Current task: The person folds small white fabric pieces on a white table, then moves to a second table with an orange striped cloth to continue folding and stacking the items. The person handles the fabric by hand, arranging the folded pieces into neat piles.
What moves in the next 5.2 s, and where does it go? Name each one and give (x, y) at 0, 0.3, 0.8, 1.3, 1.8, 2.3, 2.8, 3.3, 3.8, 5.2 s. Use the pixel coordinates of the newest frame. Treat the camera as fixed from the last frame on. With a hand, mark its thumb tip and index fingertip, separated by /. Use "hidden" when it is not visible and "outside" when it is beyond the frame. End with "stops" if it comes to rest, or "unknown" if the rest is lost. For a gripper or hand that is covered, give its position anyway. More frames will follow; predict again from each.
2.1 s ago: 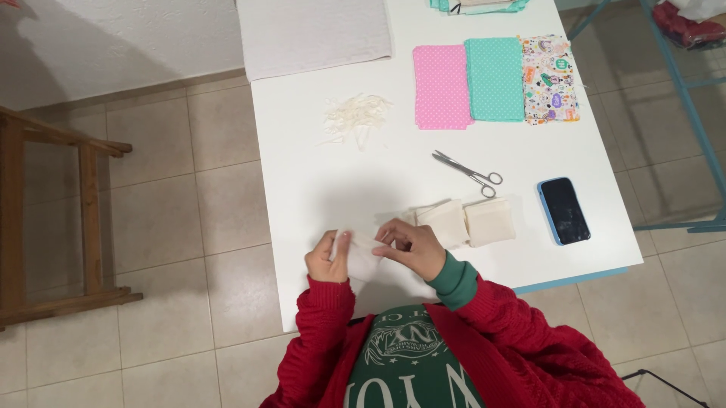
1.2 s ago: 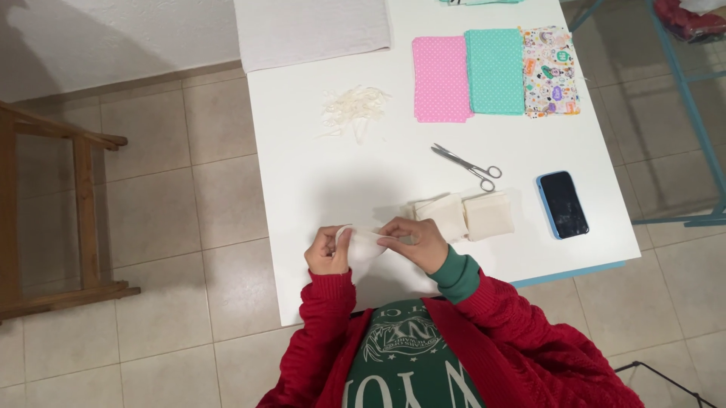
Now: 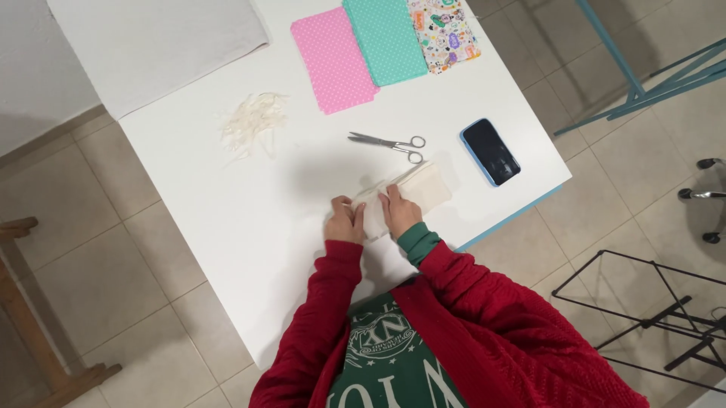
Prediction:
thick stack of white fabric squares: (370, 198) (370, 198) (377, 202) (255, 305) outside outside outside outside outside outside
small stack of white fabric squares: (424, 188) (424, 188) (414, 186) (381, 183) (63, 356) (26, 347) outside outside stops
left hand: (362, 205)/(347, 203) (370, 210)/(358, 185) (361, 220)/(364, 193) (290, 274)/(280, 259) (171, 377)/(154, 367) (129, 398)/(126, 394) outside outside outside outside
right hand: (380, 195)/(389, 191) (378, 204)/(386, 187) (411, 186)/(434, 168) (401, 177)/(415, 171) (190, 283)/(170, 253) (132, 266)/(121, 240) outside outside outside outside

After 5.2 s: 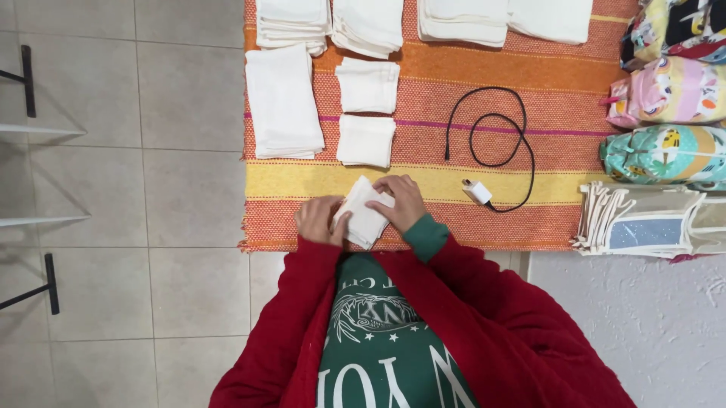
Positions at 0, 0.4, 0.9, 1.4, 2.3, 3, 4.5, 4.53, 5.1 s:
thick stack of white fabric squares: (363, 212) (372, 208) (367, 208) (374, 217) (370, 210) (367, 205) (368, 243) stops
black cable with white charger: (490, 147) (490, 147) (490, 147) (490, 147) (490, 147) (490, 147) (549, 185) (551, 184) (533, 154)
left hand: (352, 215)/(346, 200) (365, 231)/(358, 223) (364, 221)/(343, 203) (368, 231)/(359, 219) (368, 223)/(356, 210) (360, 228)/(355, 210) (368, 251)/(355, 233) (367, 251)/(354, 232) (368, 248)/(355, 223)
right hand: (367, 206)/(375, 188) (387, 225)/(388, 214) (374, 199)/(378, 190) (387, 222)/(393, 208) (381, 210)/(392, 171) (373, 225)/(370, 193) (479, 139)/(490, 120) (480, 137)/(491, 119) (408, 131)/(402, 118)

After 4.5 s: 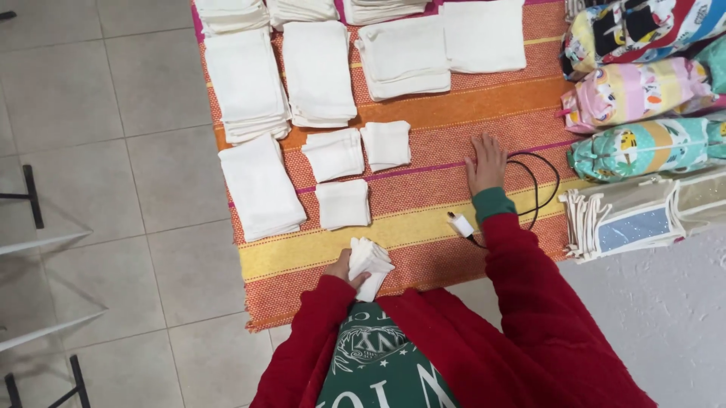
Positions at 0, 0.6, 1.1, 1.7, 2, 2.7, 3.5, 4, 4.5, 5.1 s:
thick stack of white fabric squares: (370, 266) (371, 266) (372, 266) (367, 266) (348, 250) (346, 240) (334, 241) stops
thin bundle of white fabric squares: (387, 145) (392, 146) (382, 148) (347, 118) stops
black cable with white charger: (522, 192) (455, 171) stops
left hand: (369, 275)/(355, 258) (370, 272)/(356, 249) (373, 267)/(358, 249) (368, 264)/(364, 241) (344, 254)/(335, 226) (343, 242)/(341, 242) (333, 249)/(331, 247) (323, 242)/(317, 226) (328, 250)/(329, 248) (329, 236)/(321, 236)
right hand: (463, 154)/(471, 136) (392, 157)/(386, 146) (380, 141)/(381, 113) (390, 138)/(395, 108) (379, 211)/(381, 194) (353, 235)/(352, 217) (342, 235)/(341, 216) (334, 236)/(337, 217) (341, 227)/(340, 220) (344, 235)/(337, 229)

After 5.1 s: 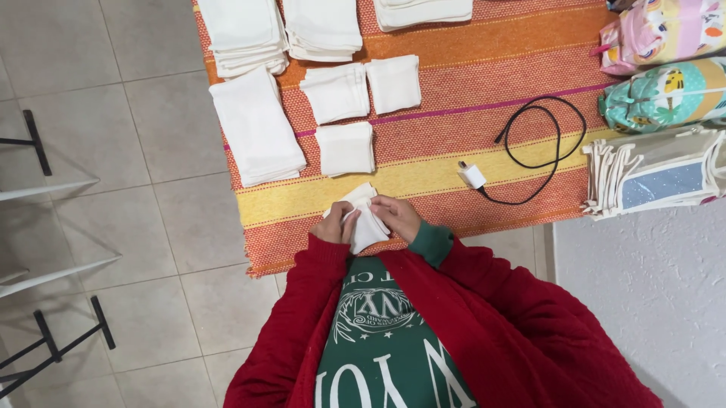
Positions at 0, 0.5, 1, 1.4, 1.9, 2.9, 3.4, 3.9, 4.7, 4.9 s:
thick stack of white fabric squares: (363, 218) (361, 215) (367, 211) (366, 214) (363, 206) (363, 211) (378, 221) (377, 235) (385, 229) (385, 229)
bundle of white fabric squares: hidden hidden hidden hidden hidden hidden (431, 172) (427, 110) stops
left hand: (358, 212)/(350, 211) (367, 242)/(366, 233) (382, 237)/(376, 228) (377, 231)/(373, 224) (373, 228)/(369, 226) (372, 233)/(372, 222) (376, 214)/(348, 179) (360, 232)/(334, 202) (373, 227)/(361, 208) (381, 231)/(367, 207)
right hand: (374, 212)/(367, 206) (380, 210)/(381, 196) (375, 198)/(381, 191) (374, 203)/(380, 191) (379, 213)/(380, 205) (384, 219)/(380, 212) (422, 166)/(439, 143) (434, 97)/(446, 77) (405, 100)/(412, 65) (414, 94)/(420, 57)

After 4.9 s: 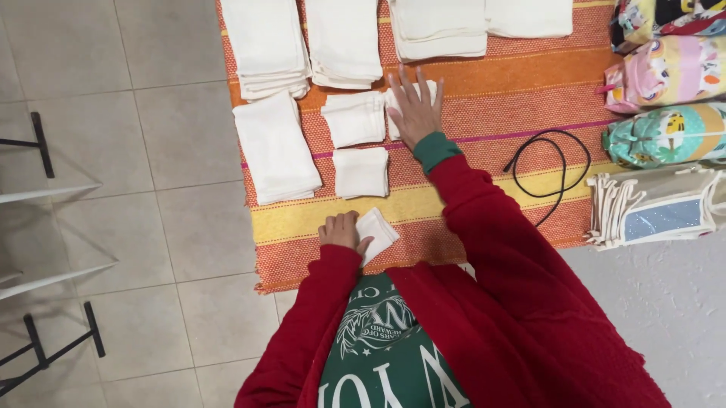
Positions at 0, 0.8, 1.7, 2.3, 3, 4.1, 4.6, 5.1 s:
thick stack of white fabric squares: (375, 235) (360, 234) (411, 185) (411, 185) (407, 180) (402, 198) stops
bundle of white fabric squares: (404, 109) (404, 109) (404, 109) (396, 128) (400, 143) stops
left hand: (371, 240)/(355, 217) (362, 238)/(350, 216) (354, 241)/(346, 223) (353, 242)/(349, 228) (353, 239)/(356, 227) (350, 240)/(335, 209) (354, 256)/(339, 231) (391, 271)/(394, 250)
right hand: (392, 106)/(395, 72) (365, 242)/(376, 230) (420, 143)/(442, 127) (401, 123)/(415, 114) (412, 176)/(434, 149) (425, 178)/(442, 150) (428, 203)/(437, 175) (495, 218)/(518, 195)

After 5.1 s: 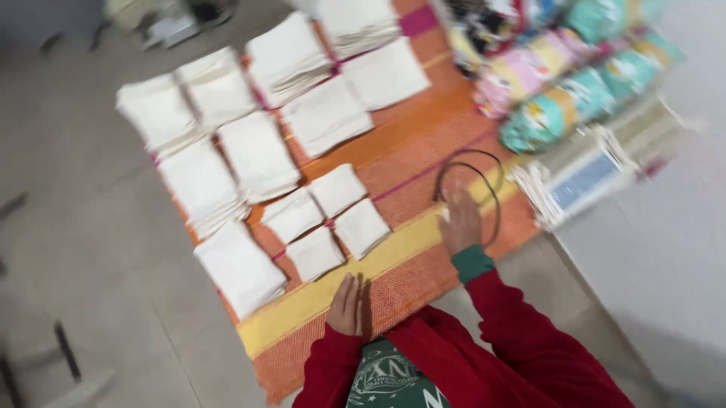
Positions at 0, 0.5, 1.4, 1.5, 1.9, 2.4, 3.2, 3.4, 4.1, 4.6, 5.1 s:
left hand: (361, 299)/(356, 279) (414, 288)/(433, 293) outside outside outside outside outside outside outside outside outside
right hand: (437, 217)/(445, 191) (451, 308)/(457, 296) outside outside outside outside outside outside outside outside outside

